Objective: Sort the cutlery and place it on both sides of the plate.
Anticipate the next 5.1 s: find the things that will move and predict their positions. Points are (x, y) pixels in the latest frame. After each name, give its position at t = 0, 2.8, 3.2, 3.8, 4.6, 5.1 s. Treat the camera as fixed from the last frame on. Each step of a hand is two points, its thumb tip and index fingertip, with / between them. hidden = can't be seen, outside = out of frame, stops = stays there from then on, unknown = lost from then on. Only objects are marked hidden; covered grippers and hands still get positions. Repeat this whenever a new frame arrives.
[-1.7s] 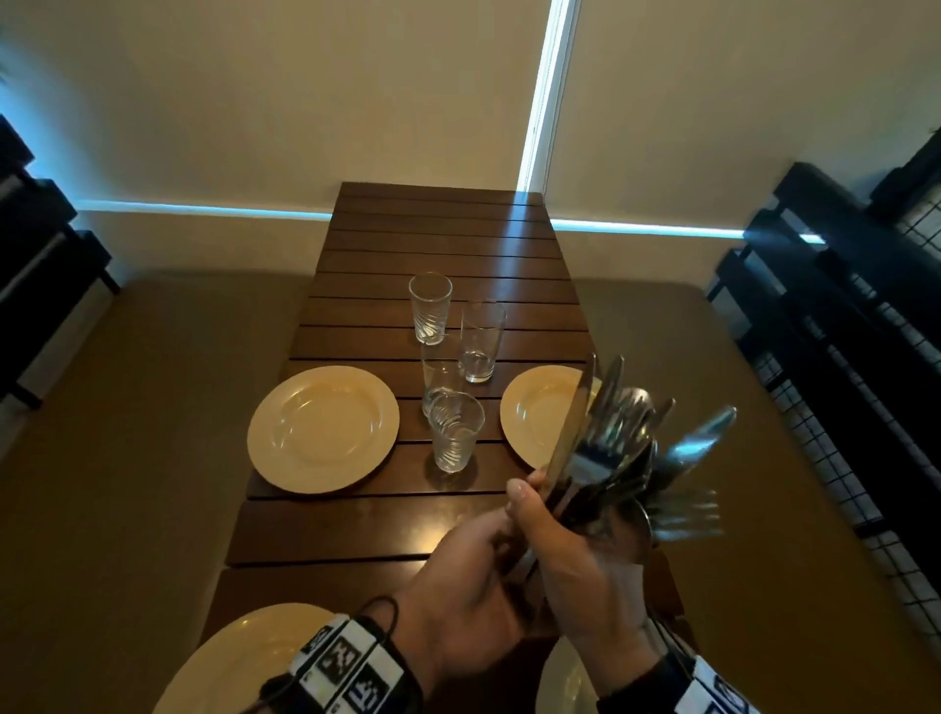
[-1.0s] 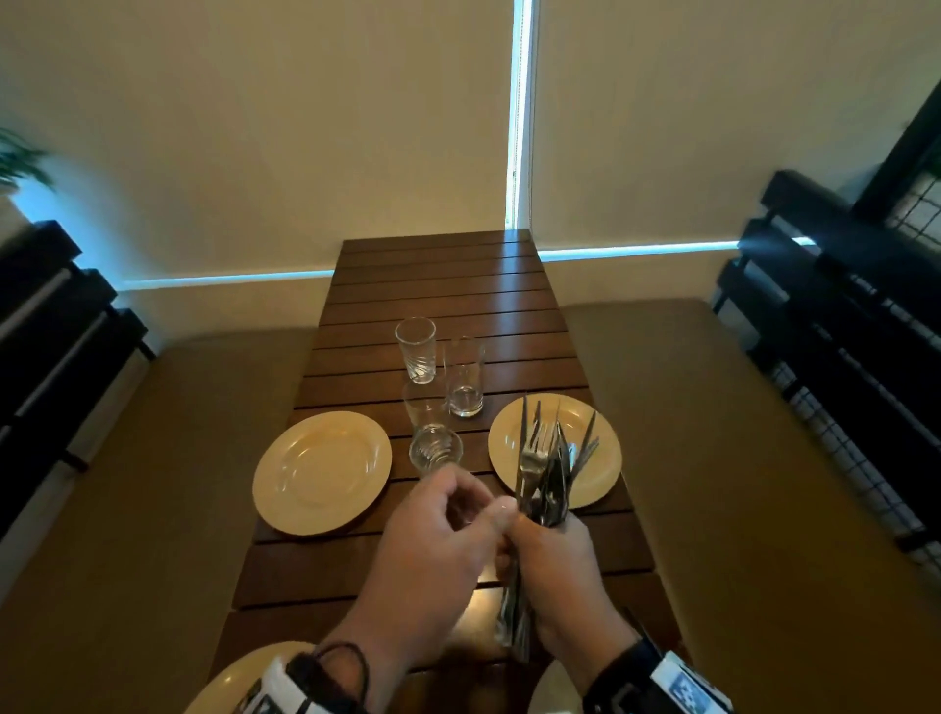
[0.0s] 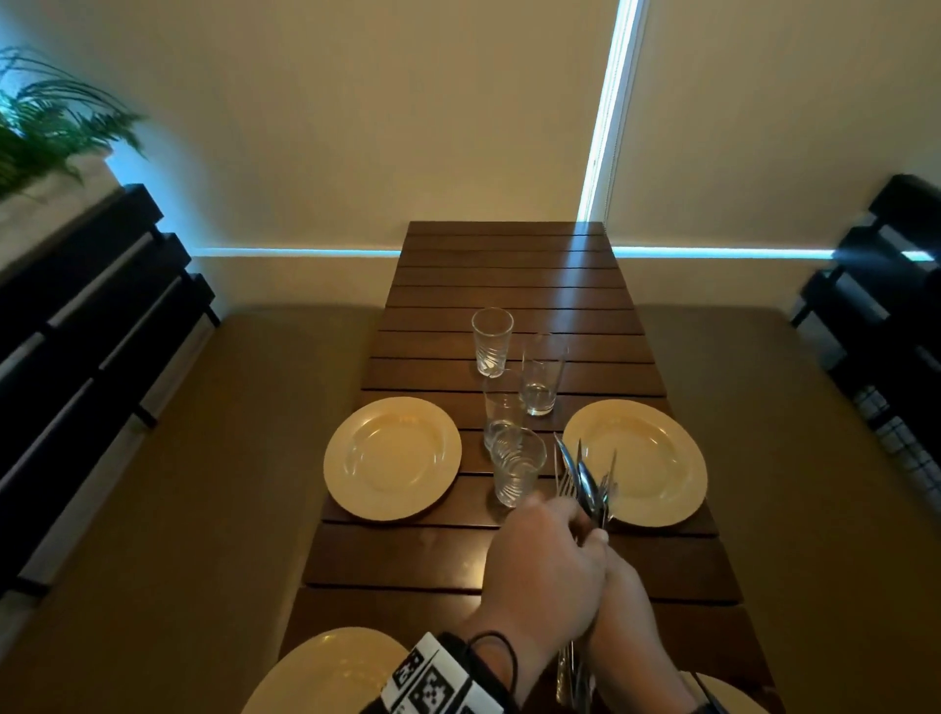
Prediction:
bunch of cutlery: (588, 537) hidden hidden hidden (686, 559) (719, 584)
small fork: hidden hidden hidden hidden (676, 538) (703, 546)

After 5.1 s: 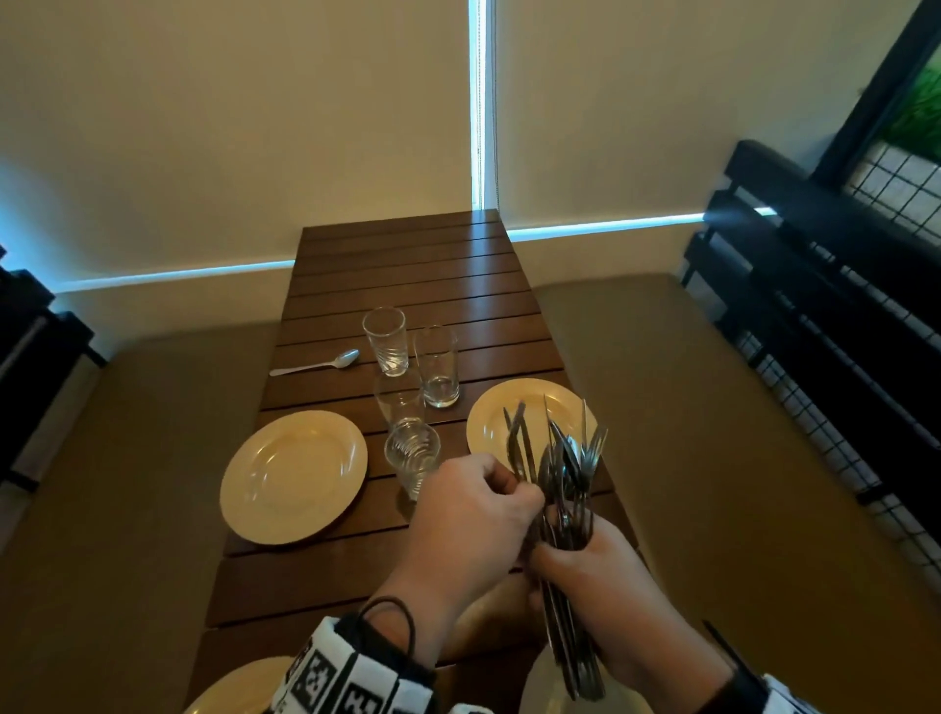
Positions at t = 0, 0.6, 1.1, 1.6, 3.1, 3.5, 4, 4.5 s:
bunch of cutlery: (568, 537) (537, 512) hidden hidden (513, 534) (529, 561) (520, 557) hidden
small fork: (529, 508) (458, 463) hidden hidden (310, 381) stops
table knife: hidden hidden hidden hidden (483, 528) (489, 563) (446, 526) hidden
left hand: (531, 487)/(528, 501) (434, 453)/(445, 437) unknown
right hand: (515, 547)/(516, 535) (488, 532)/(496, 533) unknown

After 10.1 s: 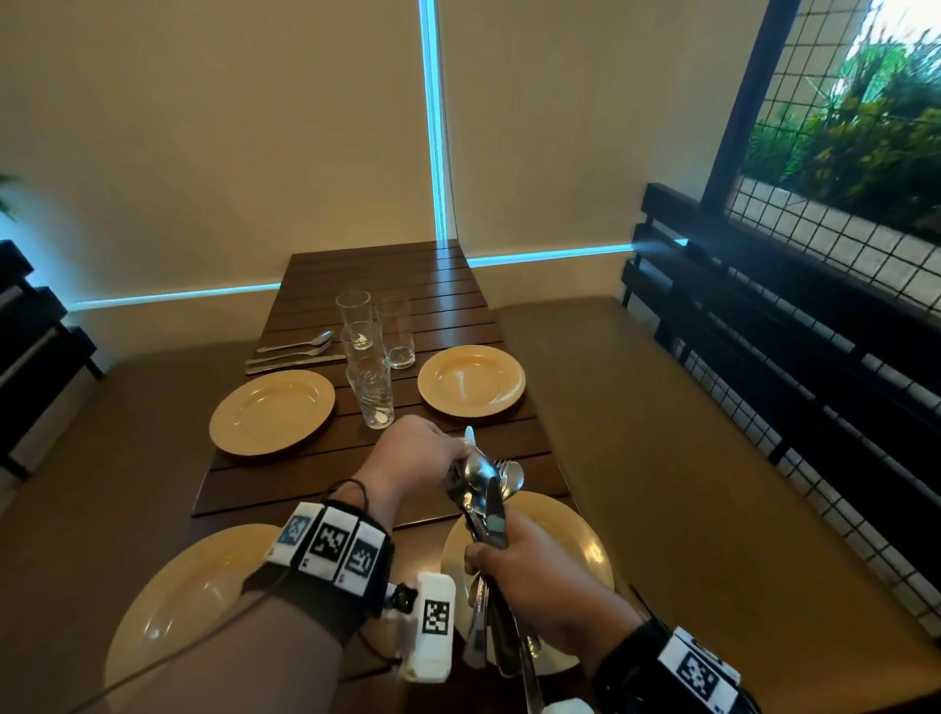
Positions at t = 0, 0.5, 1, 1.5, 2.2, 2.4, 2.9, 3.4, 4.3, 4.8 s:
bunch of cutlery: (491, 545) (469, 538) (431, 515) (426, 486) (444, 468) (442, 464) (421, 441) (419, 435) (487, 319) (496, 373)
large spoon: (485, 508) (449, 470) (416, 455) (252, 434) (269, 470) stops
large spoon: hidden hidden hidden hidden hidden hidden hidden hidden (478, 316) (479, 384)
left hand: (468, 441)/(456, 462) (441, 403)/(441, 428) (413, 419)/(403, 430) (244, 384)/(258, 395) (275, 472)/(294, 474) (275, 469)/(293, 467) (271, 472)/(292, 470) (269, 473)/(290, 471) (433, 415)/(488, 441) (482, 419)/(518, 407)
right hand: (466, 544)/(463, 539) (457, 549)/(442, 538) (420, 526)/(406, 504) (416, 519)/(407, 486) (435, 502)/(426, 472) (422, 492)/(424, 467) (396, 477)/(408, 460) (400, 469)/(408, 459) (470, 324)/(469, 308) (469, 386)/(468, 369)

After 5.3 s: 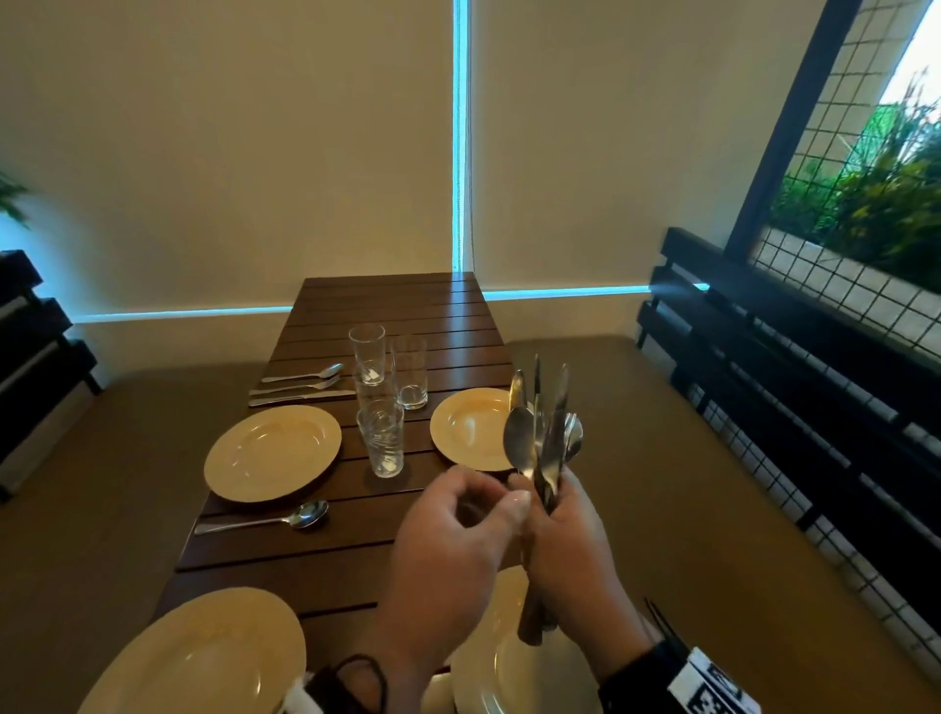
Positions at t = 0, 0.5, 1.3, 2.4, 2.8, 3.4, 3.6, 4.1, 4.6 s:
bunch of cutlery: (543, 493) (538, 511) (515, 524) (474, 509) (490, 527) (520, 595) (523, 611) (511, 637) hidden
large fork: hidden (523, 489) (223, 535) (253, 554) stops
table knife: hidden hidden (506, 517) (467, 505) (477, 519) (494, 593) (470, 592) (447, 606) hidden
large spoon: (528, 493) (519, 507) (506, 527) (466, 521) (481, 535) (509, 604) (508, 629) (497, 656) hidden
left hand: (519, 491)/(514, 495) (520, 451)/(523, 461) (252, 531)/(257, 532) (268, 544)/(275, 545) (323, 513)/(323, 511) (484, 570)/(495, 594) (444, 562)/(464, 576) (457, 616)/(468, 598) unknown
right hand: (518, 476)/(509, 481) (515, 504)/(506, 513) (489, 514)/(495, 546) (435, 514)/(457, 533) (463, 527)/(464, 553) (491, 598)/(481, 617) (484, 621)/(477, 640) (476, 662)/(460, 640) unknown

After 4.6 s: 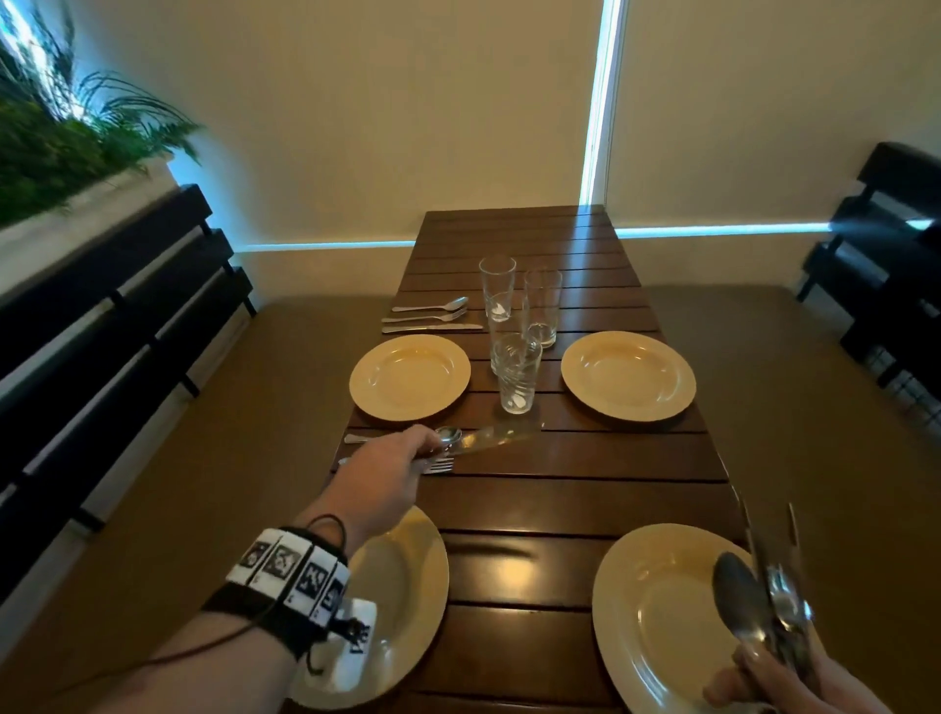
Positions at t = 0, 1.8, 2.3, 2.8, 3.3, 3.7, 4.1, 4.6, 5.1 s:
bunch of cutlery: hidden (737, 569) (721, 577) (705, 586) (826, 703) outside outside outside outside
large spoon: hidden (725, 597) (708, 604) (689, 612) (751, 667) outside outside (643, 500) (648, 510)

